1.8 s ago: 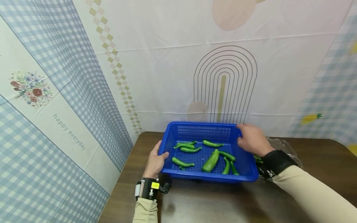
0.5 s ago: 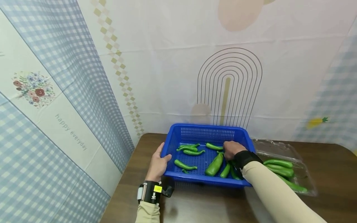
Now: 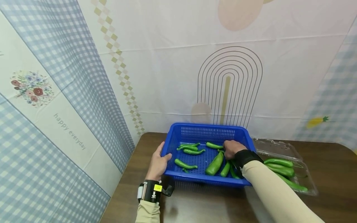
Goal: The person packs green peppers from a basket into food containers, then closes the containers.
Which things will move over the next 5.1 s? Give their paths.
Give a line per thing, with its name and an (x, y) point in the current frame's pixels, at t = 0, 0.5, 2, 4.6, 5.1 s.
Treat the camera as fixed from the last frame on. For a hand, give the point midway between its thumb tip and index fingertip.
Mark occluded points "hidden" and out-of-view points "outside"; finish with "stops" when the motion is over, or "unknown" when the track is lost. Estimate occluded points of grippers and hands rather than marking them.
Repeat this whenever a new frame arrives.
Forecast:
slender green pepper: (225, 153) (223, 151) (238, 146) (303, 187) (299, 183)
right hand: (227, 154) (225, 152) (232, 139) (304, 174) (302, 179)

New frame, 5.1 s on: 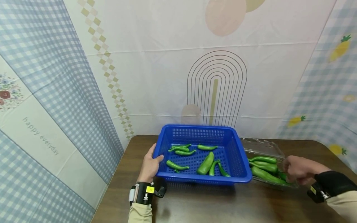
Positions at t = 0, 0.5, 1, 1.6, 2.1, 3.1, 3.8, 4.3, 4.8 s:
right hand: (286, 173) (290, 177) (286, 178) (284, 176) (288, 178) (273, 157) (212, 145) (202, 150) (204, 151)

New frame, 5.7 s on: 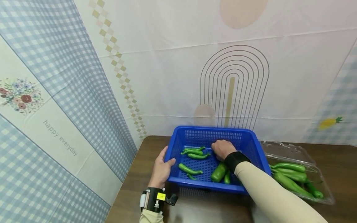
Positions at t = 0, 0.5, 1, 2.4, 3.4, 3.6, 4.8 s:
short green pepper: hidden hidden hidden (224, 146) (269, 147) (280, 149) (317, 185)
right hand: (219, 154) (219, 154) (219, 153) (223, 147) (264, 149) (276, 151) (314, 184)

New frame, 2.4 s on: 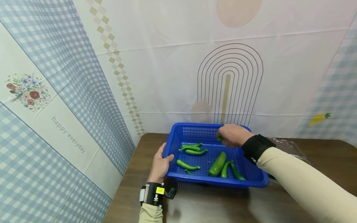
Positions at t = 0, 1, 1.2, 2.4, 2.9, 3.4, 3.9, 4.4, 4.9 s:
short green pepper: (222, 139) (263, 138) (274, 140) (306, 170) (304, 175) (302, 177) stops
right hand: (221, 140) (258, 140) (269, 141) (303, 170) (305, 174) (296, 175) (298, 177) stops

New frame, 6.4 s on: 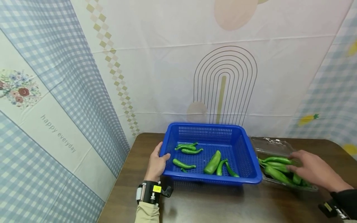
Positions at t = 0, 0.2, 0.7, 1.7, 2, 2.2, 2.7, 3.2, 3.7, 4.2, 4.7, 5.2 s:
curved green pepper: (182, 165) (182, 165) (182, 165) (191, 159) (191, 159) (191, 158) (194, 153) (205, 143) (230, 142) (252, 142) (271, 153) (277, 161)
right hand: (285, 163) (260, 145) (190, 151) (188, 159) (189, 159) (189, 159) (191, 153) (201, 144) (224, 142) (247, 141) (265, 151) (272, 159)

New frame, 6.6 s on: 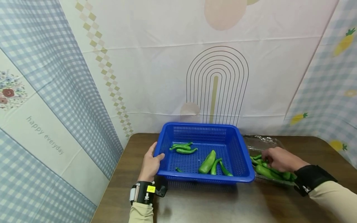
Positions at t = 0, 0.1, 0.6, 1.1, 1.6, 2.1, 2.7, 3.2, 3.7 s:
right hand: (266, 164) (266, 165) (267, 164) (266, 160) (235, 146) (216, 166) (216, 171) (215, 171) (216, 168)

